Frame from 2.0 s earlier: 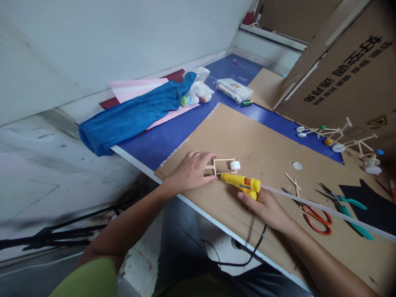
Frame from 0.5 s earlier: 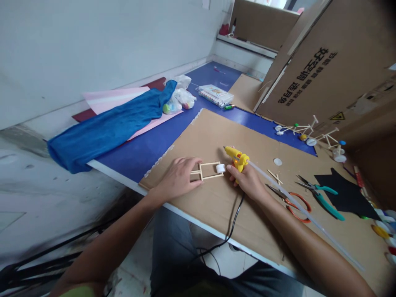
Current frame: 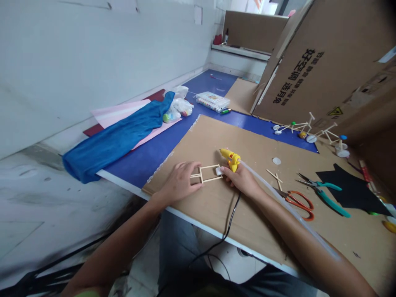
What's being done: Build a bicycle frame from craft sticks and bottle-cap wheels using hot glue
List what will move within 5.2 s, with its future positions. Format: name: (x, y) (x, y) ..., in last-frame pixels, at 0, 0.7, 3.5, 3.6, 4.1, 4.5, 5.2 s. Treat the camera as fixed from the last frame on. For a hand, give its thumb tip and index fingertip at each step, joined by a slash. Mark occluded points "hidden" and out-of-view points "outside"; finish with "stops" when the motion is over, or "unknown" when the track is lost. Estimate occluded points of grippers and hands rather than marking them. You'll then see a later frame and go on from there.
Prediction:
yellow hot glue gun: (232, 158) (241, 164) (238, 164) (238, 164) (249, 176) (252, 182) (252, 178)
left hand: (199, 183)/(201, 168) (199, 183)/(207, 169) (190, 175)/(191, 175) stops
right hand: (221, 168)/(223, 168) (222, 171)/(222, 162) (220, 170)/(222, 159) (220, 170)/(222, 159) (244, 179)/(247, 171) (235, 176)/(237, 166) (219, 171)/(220, 163)

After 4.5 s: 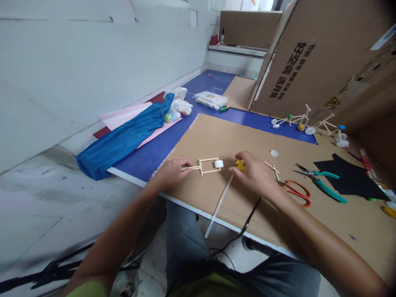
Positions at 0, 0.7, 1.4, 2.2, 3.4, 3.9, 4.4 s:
right hand: (232, 167)/(235, 158) (218, 164)/(219, 157) (208, 173)/(210, 175) (208, 172)/(210, 175) (220, 155)/(219, 153) (226, 158)/(220, 155) (221, 165)/(218, 158)

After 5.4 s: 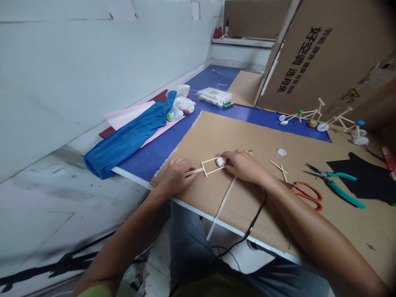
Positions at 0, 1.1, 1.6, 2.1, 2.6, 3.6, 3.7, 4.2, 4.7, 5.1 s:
yellow hot glue gun: hidden hidden (247, 166) (250, 162) (253, 158) stops
left hand: (195, 172)/(194, 172) (195, 173)/(195, 173) (194, 173)/(194, 172) (194, 172)/(196, 171) (192, 173)/(195, 171) (190, 173)/(195, 161) (191, 171)/(195, 162) (190, 168)/(194, 161) (197, 170)/(195, 166) (199, 171)/(197, 167)
right hand: (229, 164)/(221, 161) (229, 162)/(223, 158) (253, 170)/(251, 166) (230, 163)/(221, 158) (227, 163)/(218, 159) (226, 167)/(219, 164) (226, 167)/(218, 163) (224, 169)/(217, 162) (223, 169)/(219, 160) (226, 169)/(218, 158)

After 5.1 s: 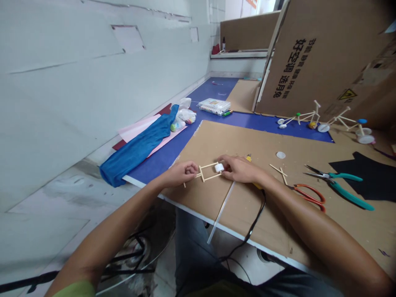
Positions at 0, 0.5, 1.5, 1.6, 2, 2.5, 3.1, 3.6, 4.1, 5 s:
yellow hot glue gun: (249, 161) (249, 161) (246, 171) (246, 171) (244, 169) (243, 168) (240, 143) (227, 150) stops
left hand: (199, 176)/(198, 173) (197, 179)/(198, 175) (181, 190)/(180, 175) (181, 190)/(180, 175) (184, 189)/(185, 176) (187, 190)/(187, 174) (188, 185)/(187, 173) (190, 183)/(189, 172) (191, 183)/(190, 174) (191, 183)/(190, 176)
right hand: (225, 173)/(217, 163) (224, 173)/(216, 167) (250, 185)/(257, 175) (250, 184)/(256, 175) (250, 181)/(256, 170) (255, 178)/(253, 168) (239, 150)/(241, 153) (229, 157)/(236, 165) (228, 155)/(239, 165) (228, 159)/(241, 162)

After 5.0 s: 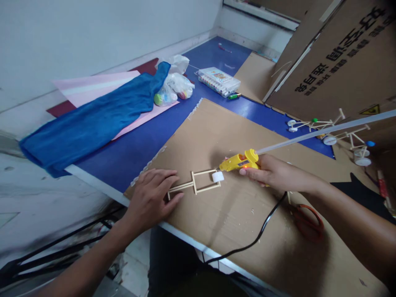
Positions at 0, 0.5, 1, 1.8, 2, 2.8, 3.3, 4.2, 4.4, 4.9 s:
yellow hot glue gun: (243, 162) (243, 163) (242, 163) (243, 163) (243, 162) (241, 162) (241, 163) (243, 160) (244, 161) (261, 178)
left hand: (179, 191)/(179, 182) (180, 191)/(179, 182) (180, 191)/(179, 181) (180, 190)/(179, 182) (180, 189)/(180, 183) (178, 188)/(181, 185) (178, 189)/(181, 185) (178, 188)/(180, 185) (179, 189)/(180, 185) (186, 196)/(187, 174)
right hand: (240, 175)/(255, 179) (239, 174)/(250, 179) (239, 174)/(249, 178) (240, 174)/(248, 178) (240, 173)/(247, 178) (237, 173)/(246, 179) (239, 174)/(245, 179) (239, 173)/(248, 179) (241, 174)/(252, 180) (255, 191)/(249, 192)

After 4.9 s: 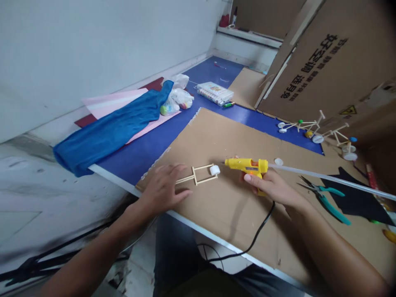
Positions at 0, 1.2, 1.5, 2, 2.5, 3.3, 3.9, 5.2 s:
yellow hot glue gun: (249, 167) (246, 175) (243, 175) (241, 175) (241, 175) (242, 175) (244, 174) (240, 176)
left hand: (188, 187)/(189, 168) (205, 181)/(209, 177) stops
right hand: (243, 177)/(242, 181) (240, 189)/(250, 191) (237, 187)/(248, 192) stops

